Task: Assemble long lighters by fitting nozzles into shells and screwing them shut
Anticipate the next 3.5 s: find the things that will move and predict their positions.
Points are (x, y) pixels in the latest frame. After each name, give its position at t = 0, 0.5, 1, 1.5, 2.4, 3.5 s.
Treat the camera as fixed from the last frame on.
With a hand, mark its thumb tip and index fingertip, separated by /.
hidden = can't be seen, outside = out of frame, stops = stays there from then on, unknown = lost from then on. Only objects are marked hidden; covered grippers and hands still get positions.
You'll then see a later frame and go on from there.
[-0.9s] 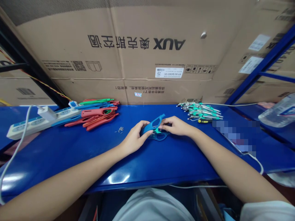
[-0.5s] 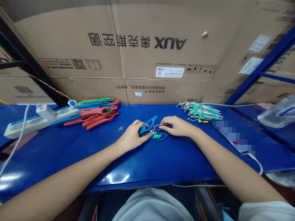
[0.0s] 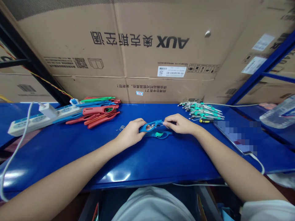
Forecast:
blue lighter shell half: (150, 126) (141, 117) (148, 123) (148, 128) (152, 127) (150, 132)
metal nozzle with wires: (164, 123) (166, 112) (165, 125) (177, 125) hidden hidden
left hand: (145, 130)/(148, 131) (143, 122)/(142, 123) (154, 130)/(154, 127) (146, 134)/(149, 132) (150, 134)/(155, 126) (145, 138)/(148, 130)
right hand: (163, 124)/(168, 129) (165, 115)/(169, 120) (159, 127)/(154, 126) (175, 131)/(178, 132) (199, 106)/(198, 106) (164, 126)/(164, 122)

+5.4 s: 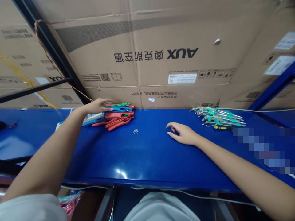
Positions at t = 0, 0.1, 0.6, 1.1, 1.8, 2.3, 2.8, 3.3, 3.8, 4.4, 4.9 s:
blue lighter shell half: hidden hidden hidden hidden (166, 141) (166, 137) (171, 124) (171, 135) (170, 141) stops
blue lighter shell half: hidden hidden hidden hidden hidden (166, 134) (173, 137) (175, 140) (167, 130) stops
right hand: (168, 134)/(167, 129) (169, 134)/(167, 129) (169, 134)/(167, 128) (169, 134)/(166, 128) (171, 142)/(168, 140) (177, 142)/(179, 139) (182, 123)/(185, 126) (179, 136)/(185, 138) (182, 128)/(187, 130) (225, 120)/(223, 119) (222, 120)/(222, 119)

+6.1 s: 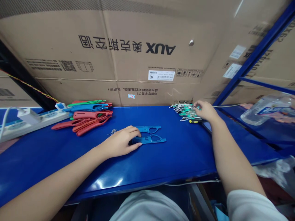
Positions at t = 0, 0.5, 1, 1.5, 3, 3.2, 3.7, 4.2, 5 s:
metal nozzle with wires: hidden (172, 107) (156, 128) (158, 136) (157, 128) (158, 129) (159, 137) (161, 135) (160, 134)
left hand: (141, 143)/(142, 139) (138, 141)/(139, 133) (138, 135)/(142, 125) (141, 135)/(141, 136) (140, 137)/(146, 136) (139, 136)/(145, 134) (140, 135)/(146, 132) (140, 137)/(146, 134) (141, 139)/(145, 138)
right hand: (194, 109)/(193, 107) (171, 110)/(172, 109) (155, 130)/(154, 129) (159, 137)/(156, 139) (159, 128)/(153, 128) (158, 129)/(153, 130) (160, 141)/(154, 140) (162, 138)/(160, 135) (160, 135)/(159, 137)

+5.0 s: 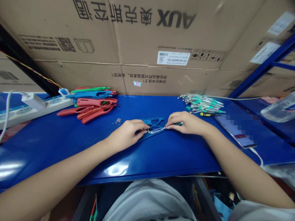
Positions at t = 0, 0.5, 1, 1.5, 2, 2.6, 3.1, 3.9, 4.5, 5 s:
left hand: (146, 131)/(151, 130) (146, 131)/(151, 131) (146, 132)/(150, 131) (146, 132)/(151, 132) (146, 131)/(150, 131) (144, 133)/(149, 125) (146, 137)/(152, 129) (147, 138)/(152, 133) (147, 137)/(154, 135) (147, 137)/(156, 134)
right hand: (168, 127)/(166, 130) (167, 129)/(166, 131) (168, 129)/(168, 132) (168, 128)/(170, 132) (168, 129)/(170, 133) (160, 132)/(156, 131) (155, 130)/(154, 129) (160, 126)/(160, 128) (165, 136)/(165, 134) (162, 134)/(163, 134)

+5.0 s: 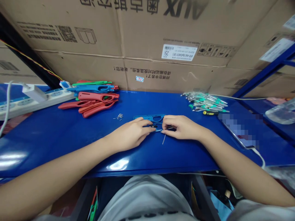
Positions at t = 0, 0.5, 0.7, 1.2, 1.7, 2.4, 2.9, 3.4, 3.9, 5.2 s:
small green trigger: hidden hidden hidden hidden (184, 108) (177, 111) (174, 113) (156, 128) stops
left hand: (149, 133)/(157, 131) (149, 132)/(156, 128) (149, 133)/(157, 127) (147, 132)/(156, 126) (150, 131)/(157, 126) (153, 131)/(157, 125) (149, 132)/(153, 126) (148, 134)/(152, 128) (149, 136)/(151, 129) (153, 132)/(154, 131)
right hand: (163, 131)/(165, 131) (164, 132)/(162, 132) (163, 133)/(162, 132) (192, 104)/(190, 99) (185, 110)/(181, 108) (176, 110)/(176, 110) (176, 116)/(179, 117) (161, 129)/(160, 131) (161, 131)/(161, 132) (160, 135)/(156, 126)

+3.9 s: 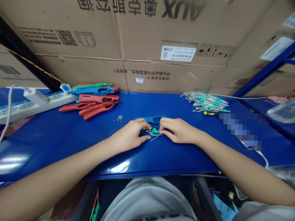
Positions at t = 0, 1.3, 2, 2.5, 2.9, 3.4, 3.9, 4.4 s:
left hand: (149, 137)/(152, 131) (153, 134)/(154, 132) (155, 137)/(154, 124) (149, 135)/(151, 125) (149, 135)/(150, 130) (152, 136)/(147, 134) (155, 139)/(151, 136) (155, 139)/(152, 135)
right hand: (161, 132)/(161, 134) (161, 137)/(157, 127) (170, 135)/(171, 134) (170, 133)/(174, 133) (169, 132)/(171, 129) (157, 132)/(157, 129) (160, 133)/(159, 132) (159, 133)/(158, 131)

